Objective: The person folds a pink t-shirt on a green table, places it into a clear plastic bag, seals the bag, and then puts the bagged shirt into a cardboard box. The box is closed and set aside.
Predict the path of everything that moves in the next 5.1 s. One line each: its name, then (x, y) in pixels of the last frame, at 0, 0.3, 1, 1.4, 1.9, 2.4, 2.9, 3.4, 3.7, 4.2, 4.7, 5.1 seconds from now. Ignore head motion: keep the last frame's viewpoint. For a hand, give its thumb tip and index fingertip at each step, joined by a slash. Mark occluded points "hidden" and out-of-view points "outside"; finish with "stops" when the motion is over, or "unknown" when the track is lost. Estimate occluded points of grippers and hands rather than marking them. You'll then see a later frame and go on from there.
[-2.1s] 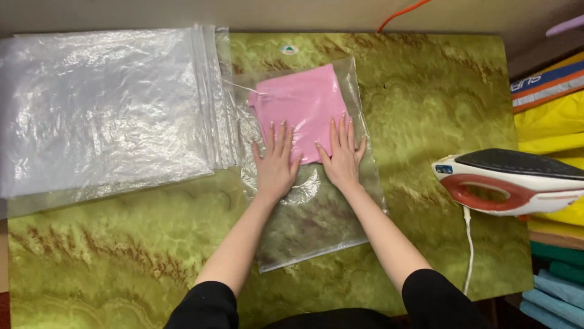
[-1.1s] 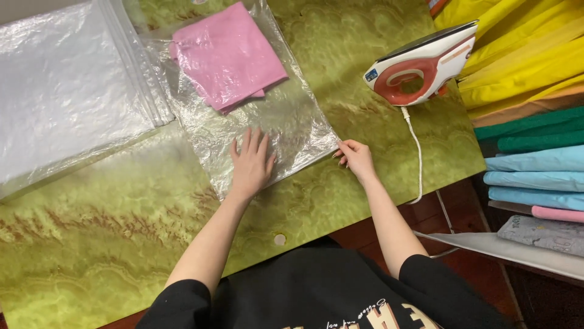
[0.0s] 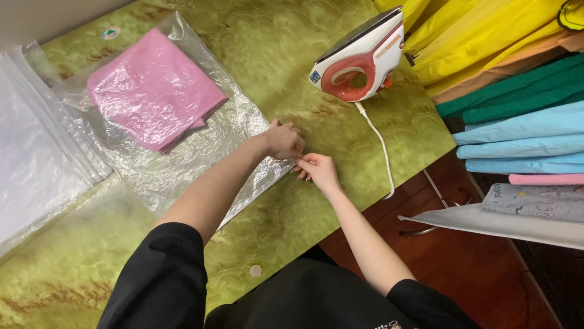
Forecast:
clear plastic bag with pink t-shirt: (178, 123) (176, 120) (178, 119) (179, 118) (177, 116) (182, 128) (182, 154) (180, 161) (183, 161) (186, 159) (187, 157) (190, 155)
left hand: (301, 158)/(297, 155) (301, 160)/(295, 158) (307, 154)/(300, 153) (308, 155)/(301, 153) (308, 149)/(301, 144) (300, 176)/(305, 194) (285, 194)/(294, 205) (282, 199)/(288, 211) (274, 200)/(279, 208) (265, 202)/(273, 212) (252, 209)/(261, 221) (206, 241)/(217, 251)
right hand: (297, 162)/(296, 163) (297, 164)/(297, 165) (303, 158)/(302, 160) (300, 161)/(299, 161) (303, 155)/(298, 158) (300, 163)/(302, 175) (288, 193)/(294, 205) (284, 199)/(295, 210) (285, 196)/(297, 207) (287, 189)/(298, 205) (287, 188)/(297, 200) (297, 174)/(310, 187)

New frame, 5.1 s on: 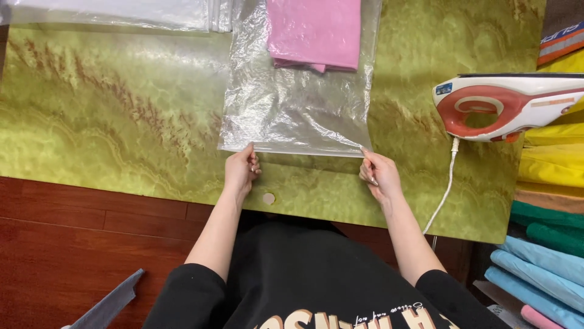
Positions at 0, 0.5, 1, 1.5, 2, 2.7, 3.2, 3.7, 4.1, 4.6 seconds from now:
clear plastic bag with pink t-shirt: (304, 62) (304, 62) (306, 56) (303, 42) (296, 39) (301, 89) (300, 90) (293, 82) (297, 87) (299, 82)
left hand: (252, 142)/(255, 157) (228, 141)/(231, 153) (225, 142)/(233, 152) (228, 141)/(215, 101) (224, 133)/(221, 134) (234, 53)/(227, 52) (225, 90)/(225, 99) (264, 89)/(257, 52) (283, 97)/(276, 62) (270, 82)/(251, 50)
right hand: (365, 150)/(368, 169) (370, 146)/(373, 165) (366, 162)/(383, 133) (373, 139)/(370, 132) (374, 134)/(375, 135) (375, 65)/(379, 66) (366, 104)/(365, 108) (317, 87)/(340, 63) (296, 88)/(312, 61) (330, 80)/(353, 59)

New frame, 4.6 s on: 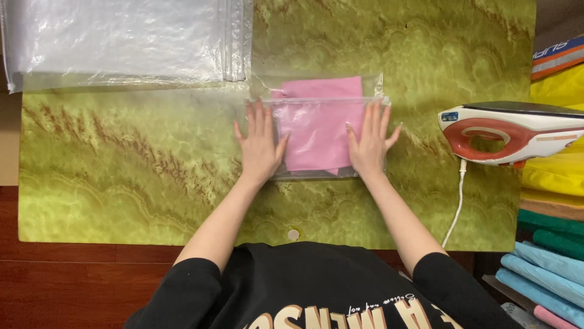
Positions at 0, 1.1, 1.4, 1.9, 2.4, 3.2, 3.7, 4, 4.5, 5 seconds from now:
clear plastic bag with pink t-shirt: (318, 128) (319, 129) (323, 126) (309, 164) (307, 170) (306, 168) (175, 149) (139, 146) (133, 150) (132, 150)
left hand: (290, 132)/(271, 103) (255, 175)/(266, 154) (251, 155)/(266, 148) (237, 124)/(236, 125) (287, 155)/(278, 129) (246, 160)/(244, 167) (84, 145)/(88, 151) (50, 141)/(22, 137) (117, 147)/(94, 124) (96, 169)/(66, 150)
right hand: (346, 124)/(367, 102) (371, 169)/(366, 154) (412, 156)/(404, 149) (369, 123)/(374, 118) (319, 143)/(333, 121) (349, 163)/(354, 166) (235, 140)/(244, 147) (192, 137)/(210, 128) (131, 166)/(135, 129) (111, 164)/(118, 130)

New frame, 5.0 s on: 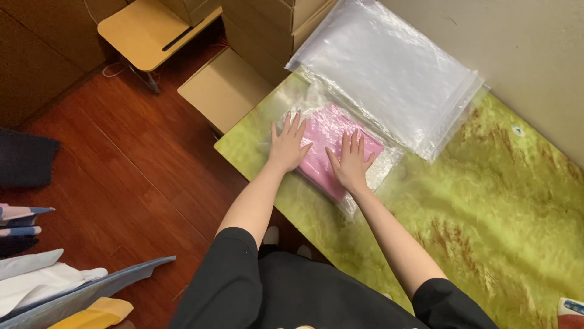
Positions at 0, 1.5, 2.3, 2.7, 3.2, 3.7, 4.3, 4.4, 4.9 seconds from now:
brown cardboard box: hidden outside outside outside outside (262, 91) (406, 225) (428, 234) (502, 232)
left hand: (312, 144)/(305, 122) outside outside outside outside (198, 47)/(216, 60) (347, 173)/(343, 168) (366, 185)/(356, 177) (422, 197)/(403, 190)
right hand: (328, 149)/(344, 133) outside outside outside (269, 24)/(287, 45) (306, 211)/(324, 222) outside outside (539, 321)/(523, 322)

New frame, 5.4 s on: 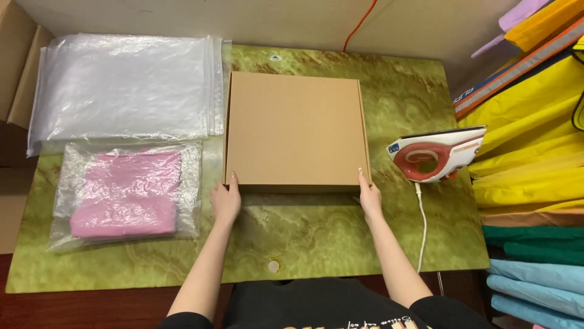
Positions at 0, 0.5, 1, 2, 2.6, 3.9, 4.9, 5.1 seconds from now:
brown cardboard box: (297, 133) (298, 127) (295, 127) (291, 97) (294, 102) (297, 93) (290, 76) (290, 76)
left hand: (234, 173)/(223, 183) (230, 161)/(226, 177) (241, 177)/(229, 197) (210, 79)/(197, 64) (202, 76)/(208, 83) (216, 19)/(213, 26) (80, 171)/(56, 183) (76, 175)/(59, 188)
right hand: (355, 169)/(362, 179) (357, 167)/(364, 174) (346, 180)/(354, 191) (416, 90)/(419, 100) (411, 90)/(435, 62) (379, 34)/(396, 47) (166, 175)/(202, 153) (177, 166)/(206, 155)

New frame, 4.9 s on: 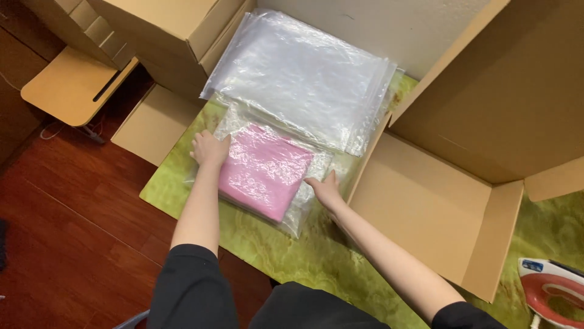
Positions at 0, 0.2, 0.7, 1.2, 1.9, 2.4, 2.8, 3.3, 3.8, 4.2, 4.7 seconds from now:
clear plastic bag with pink t-shirt: (263, 172) (260, 171) (263, 160) (440, 196) (444, 207) (443, 206) (443, 204) (440, 202) (452, 212) stops
brown cardboard box: (443, 169) (443, 169) (443, 169) (443, 169) (443, 169) (443, 169) (443, 169) (443, 169) (443, 169) (475, 164) (483, 208)
left hand: (231, 136)/(209, 136) (227, 138)/(209, 140) (211, 137)/(206, 144) (380, 159)/(369, 167) (409, 188)/(408, 163) (411, 200)/(412, 173) (398, 183)/(410, 160) (347, 183)/(347, 160) (440, 86)/(411, 62) (430, 81)/(417, 98) (428, 199)/(412, 187)
right hand: (301, 180)/(333, 171) (307, 173)/(331, 171) (321, 166)/(323, 173) (512, 214)/(510, 216) (459, 212)/(477, 203) (444, 219)/(463, 204) (402, 235)/(427, 203) (385, 222)/(406, 190) outside outside outside

